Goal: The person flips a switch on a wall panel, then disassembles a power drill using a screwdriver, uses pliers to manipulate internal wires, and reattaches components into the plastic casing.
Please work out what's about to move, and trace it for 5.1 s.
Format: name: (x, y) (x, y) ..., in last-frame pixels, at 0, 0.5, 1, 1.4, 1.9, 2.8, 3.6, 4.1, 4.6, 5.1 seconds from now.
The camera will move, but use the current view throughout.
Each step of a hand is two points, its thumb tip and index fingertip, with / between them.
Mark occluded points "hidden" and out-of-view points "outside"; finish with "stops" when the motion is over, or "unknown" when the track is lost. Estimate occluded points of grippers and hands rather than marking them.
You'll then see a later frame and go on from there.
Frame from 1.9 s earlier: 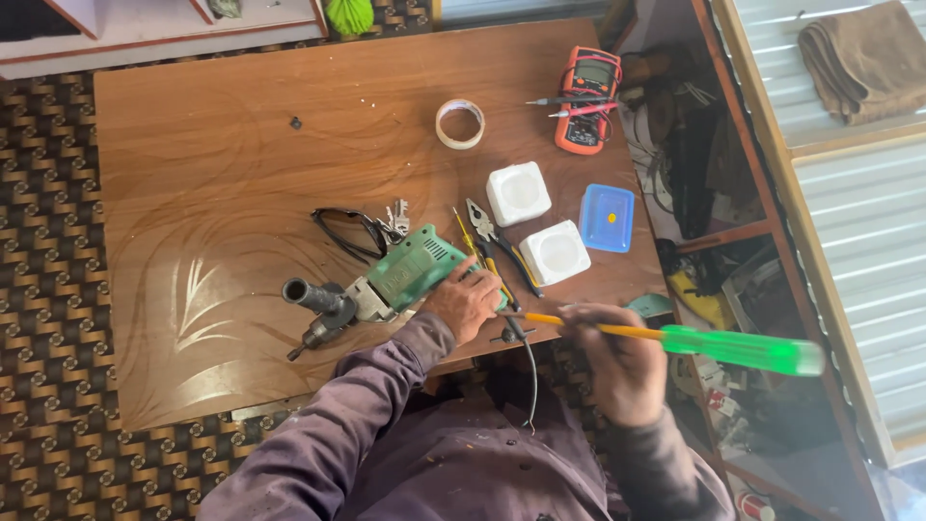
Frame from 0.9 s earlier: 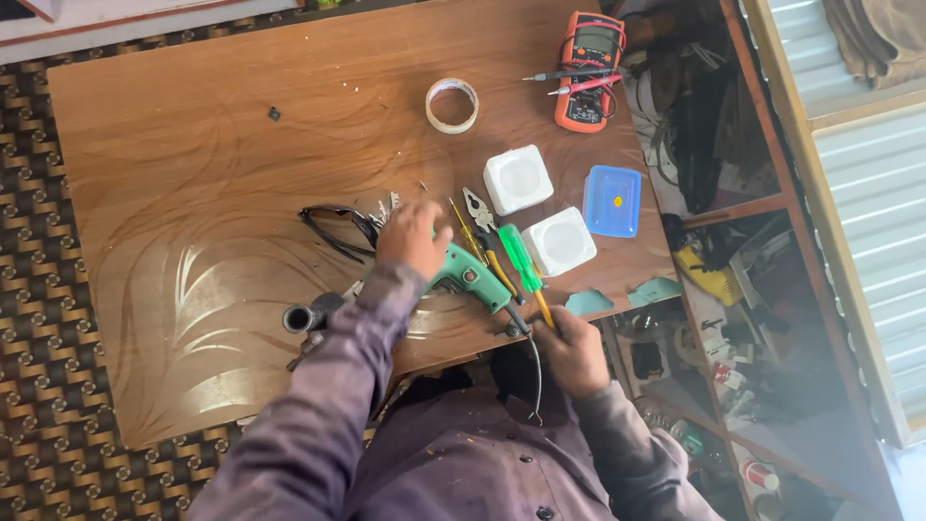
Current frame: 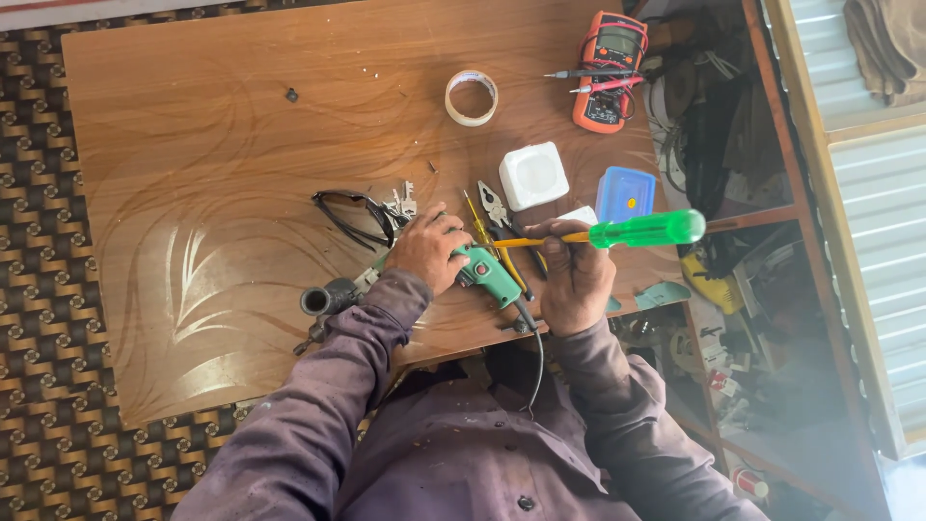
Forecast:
green power drill: (412, 269) (412, 272) (405, 273) (391, 274) (396, 267) (411, 270) (484, 284) (484, 284) (450, 264) (441, 273)
green-handled screwdriver with yellow shaft: (593, 236) (569, 242) (516, 209) (532, 203) (540, 215) (636, 317) (540, 495) (546, 273) (517, 242) (517, 242)
left hand: (466, 261)/(467, 244) (466, 262)/(468, 244) (466, 263)/(469, 243) (467, 258)/(471, 237) (471, 261)/(466, 230) (475, 250)/(468, 235) (487, 215)/(487, 202) (460, 214)/(444, 192) (456, 279)/(423, 220) (456, 284)/(420, 224)
right hand: (551, 241)/(553, 229) (532, 250)/(533, 235) (509, 226)/(499, 212) (538, 213)/(506, 212) (546, 237)/(516, 234) (647, 338)/(622, 327) (638, 509)/(598, 450) (574, 314)/(571, 286) (491, 318)/(512, 281) (489, 315)/(514, 287)

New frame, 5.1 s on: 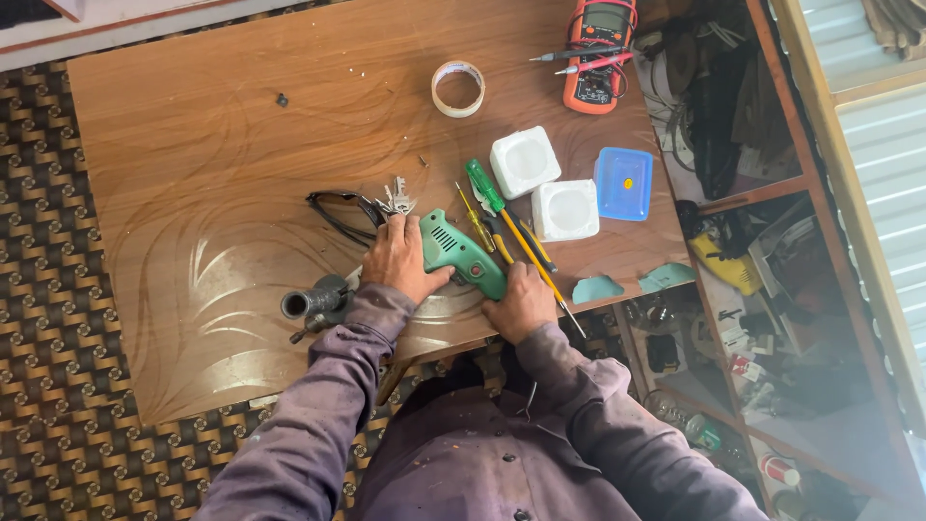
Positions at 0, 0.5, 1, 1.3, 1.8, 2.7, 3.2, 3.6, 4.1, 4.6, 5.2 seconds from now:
green power drill: (417, 258) (414, 259) (409, 262) (407, 255) (413, 249) (452, 224) (460, 232) (459, 234) (461, 234) (458, 240) (454, 239)
green plastic drill handle cover: (466, 259) (468, 260) (470, 255) (475, 237) (596, 231) (432, 155) stops
left hand: (450, 273)/(411, 216) (451, 276)/(417, 216) (452, 274)/(415, 216) (446, 241)/(396, 191) (421, 228)/(402, 201) (442, 230)/(411, 205) (448, 229)/(417, 207) (449, 232)/(422, 214) (433, 228)/(417, 216) (423, 228)/(414, 215) (409, 232)/(407, 212)
right hand: (486, 304)/(511, 274) (485, 309)/(516, 277) (485, 304)/(512, 268) (500, 279)/(518, 262) (604, 285)/(602, 277) (529, 235)/(540, 203) (517, 313)/(528, 311) (521, 323)/(519, 306) (642, 251)/(624, 215) (547, 280)/(548, 264) (562, 270)/(553, 264)

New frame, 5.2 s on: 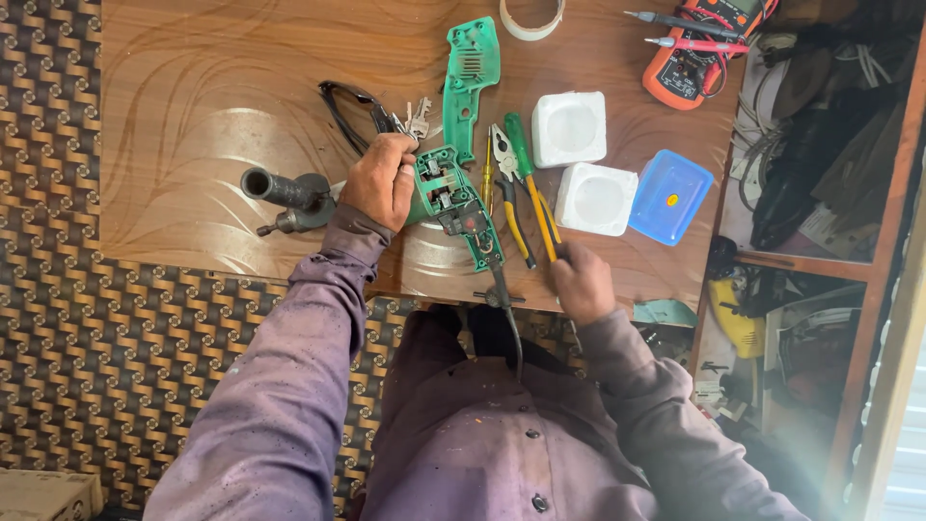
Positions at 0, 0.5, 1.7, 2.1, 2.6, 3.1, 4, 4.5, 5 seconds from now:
green power drill: (422, 198) (421, 195) (403, 182) (404, 186) (377, 176) (377, 173) (379, 189) (379, 189) (405, 194)
green-handled screwdriver with yellow shaft: (537, 205) (621, 166) (611, 293) (609, 347) (531, 307) (517, 278) (577, 330) (585, 354) (580, 363)
left hand: (406, 165)/(411, 142) (406, 167)/(412, 142) (395, 171)/(397, 135) (401, 192)/(401, 152) (400, 198)/(390, 161) (400, 199)/(391, 170) (431, 204)/(390, 116) (509, 411)/(529, 404) (502, 263)/(500, 258)
right hand: (557, 264)/(552, 254) (595, 259)/(590, 247) (650, 339)/(625, 297) (638, 412)/(645, 358) (609, 367)/(607, 338) (611, 331)/(599, 310) (653, 373)/(645, 334) (625, 400)/(707, 382) (614, 408)/(684, 383)

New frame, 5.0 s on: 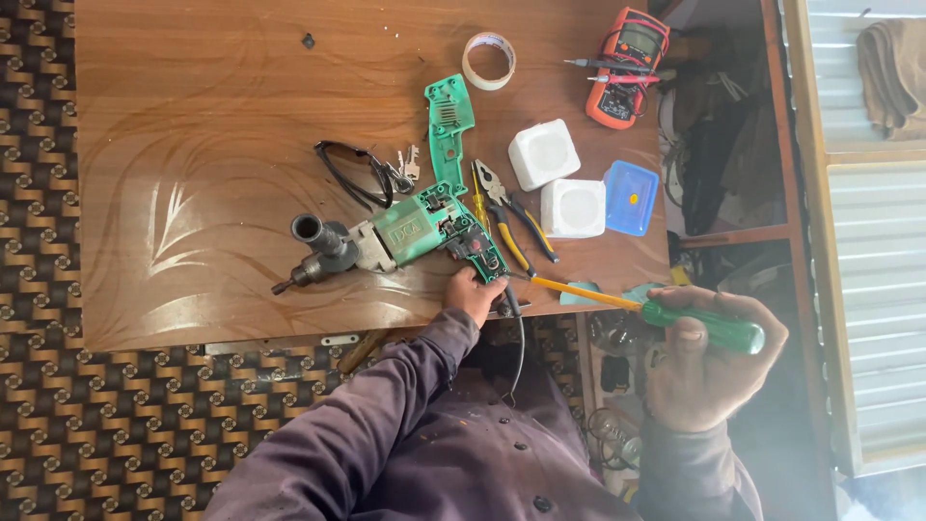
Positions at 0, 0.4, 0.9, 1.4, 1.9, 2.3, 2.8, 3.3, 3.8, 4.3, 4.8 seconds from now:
green-handled screwdriver with yellow shaft: (644, 308) (636, 313) (637, 314) (632, 316) (596, 291) (586, 284) (575, 295) (581, 288) (593, 293) (589, 289) (591, 277)
left hand: (504, 279)/(499, 276) (504, 278)/(497, 279) (504, 278)/(496, 280) (504, 278)/(496, 279) (502, 278)/(496, 277) (501, 280)/(495, 279) (528, 294)/(524, 259) (576, 291)/(558, 279) (564, 289)/(554, 278) (556, 287)/(555, 271) (565, 284)/(552, 261)
right hand: (686, 329)/(723, 305) (675, 336)/(711, 311) (675, 330)/(711, 315) (663, 330)/(703, 317) (673, 309)/(644, 286) (708, 295)/(632, 296) (693, 253)/(617, 312) (673, 337)/(634, 289) (739, 310)/(656, 287) (715, 255)/(651, 267) (724, 287)/(637, 276)

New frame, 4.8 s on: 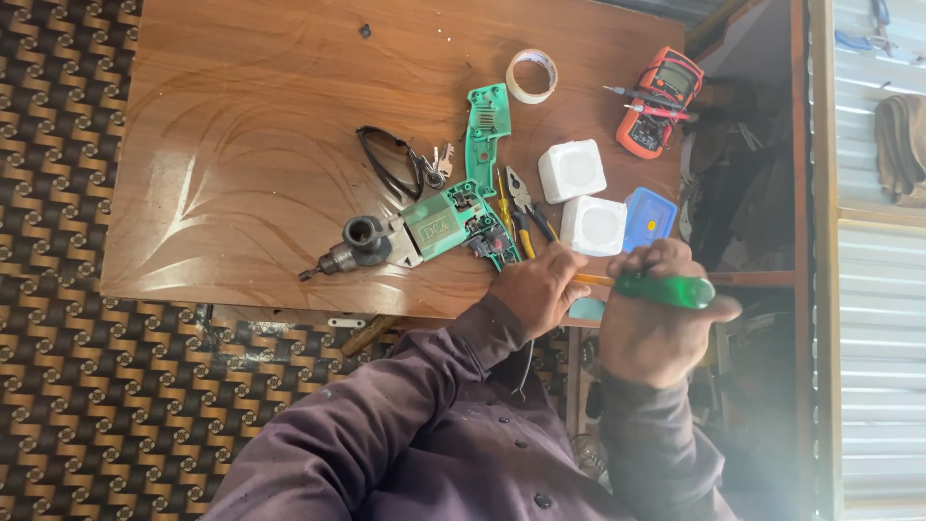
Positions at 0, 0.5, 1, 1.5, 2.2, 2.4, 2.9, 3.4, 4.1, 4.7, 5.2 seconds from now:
green power drill: (433, 226) (433, 226) (441, 228) (433, 226) (429, 223) (431, 223) (433, 224) (428, 226) (427, 225) (430, 225) (372, 249)
green-handled screwdriver with yellow shaft: (615, 284) (616, 276) (624, 267) (624, 275) (643, 293) (659, 307) (691, 318) (662, 305) (653, 303) (595, 307) hidden
left hand: (585, 290)/(576, 265) (582, 287)/(578, 261) (574, 284)/(580, 262) (546, 288)/(544, 265) (527, 276)/(525, 262) (530, 278)/(524, 268) (523, 225)/(526, 227) (502, 281)/(499, 290) (503, 281)/(502, 287) (503, 282)/(501, 285) (501, 330)/(500, 306)
right hand: (745, 304)/(662, 285) (685, 304)/(649, 269) (612, 273)/(610, 260) (608, 279)/(600, 264) (621, 292)/(607, 276) (629, 299)/(630, 288) (654, 307)/(652, 297) (628, 295)/(628, 286) (620, 294)/(620, 285) (573, 307)/(580, 288) (509, 335)/(508, 293)

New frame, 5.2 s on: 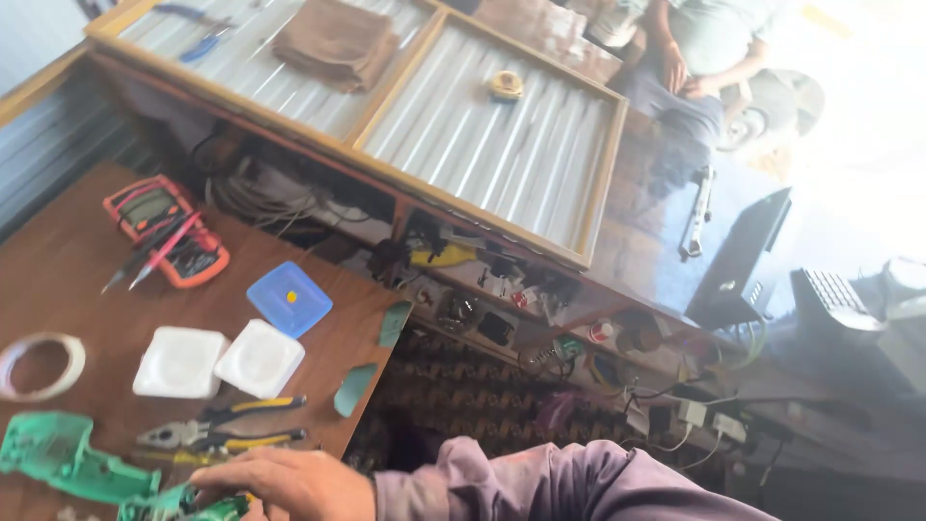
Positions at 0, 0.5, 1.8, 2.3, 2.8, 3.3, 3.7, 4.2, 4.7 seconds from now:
green power drill: (171, 508) (253, 380) (222, 422) (219, 421) (205, 432) (206, 434) (184, 452) stops
green-handled screwdriver with yellow shaft: hidden hidden (263, 396) (282, 393) (290, 407) (305, 411) (304, 381) (341, 363) (299, 393)
left hand: (364, 419)/(347, 401) (390, 372)/(374, 353) (331, 377)/(329, 378) (342, 375)/(329, 380) (331, 381)/(321, 381) (333, 379)/(319, 369) (328, 370)/(318, 369) (340, 369)/(321, 373) (325, 370)/(316, 375)

